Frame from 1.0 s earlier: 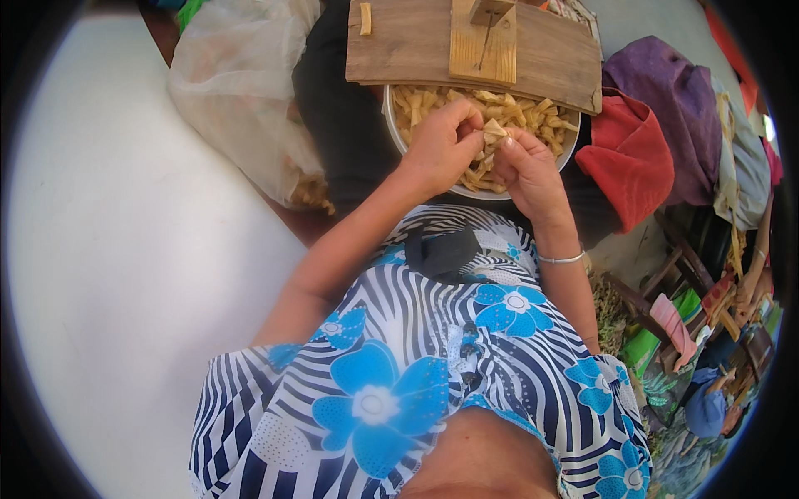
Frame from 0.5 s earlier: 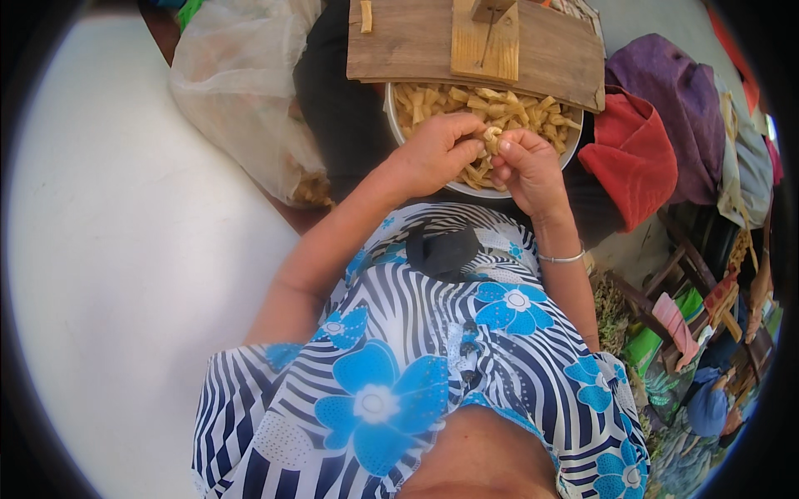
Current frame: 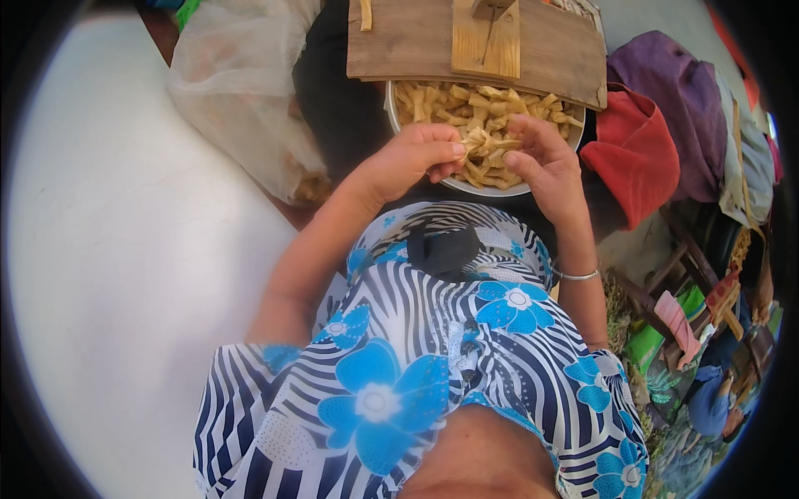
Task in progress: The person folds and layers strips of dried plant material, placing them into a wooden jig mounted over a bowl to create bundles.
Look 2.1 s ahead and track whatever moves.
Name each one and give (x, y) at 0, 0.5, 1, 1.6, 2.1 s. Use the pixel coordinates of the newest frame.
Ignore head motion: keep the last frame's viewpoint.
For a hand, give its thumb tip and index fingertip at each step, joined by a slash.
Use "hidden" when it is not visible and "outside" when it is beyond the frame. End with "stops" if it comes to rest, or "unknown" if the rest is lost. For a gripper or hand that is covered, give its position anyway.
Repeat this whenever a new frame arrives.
left hand: (464, 147)/(460, 165) (471, 156)/(463, 174) (459, 132)/(453, 156) (483, 134)/(484, 124) (362, 56)/(344, 42)
right hand: (508, 155)/(511, 136) (498, 170)/(489, 151) (513, 147)/(506, 141) (520, 127)/(516, 118) (596, 70)/(600, 62)

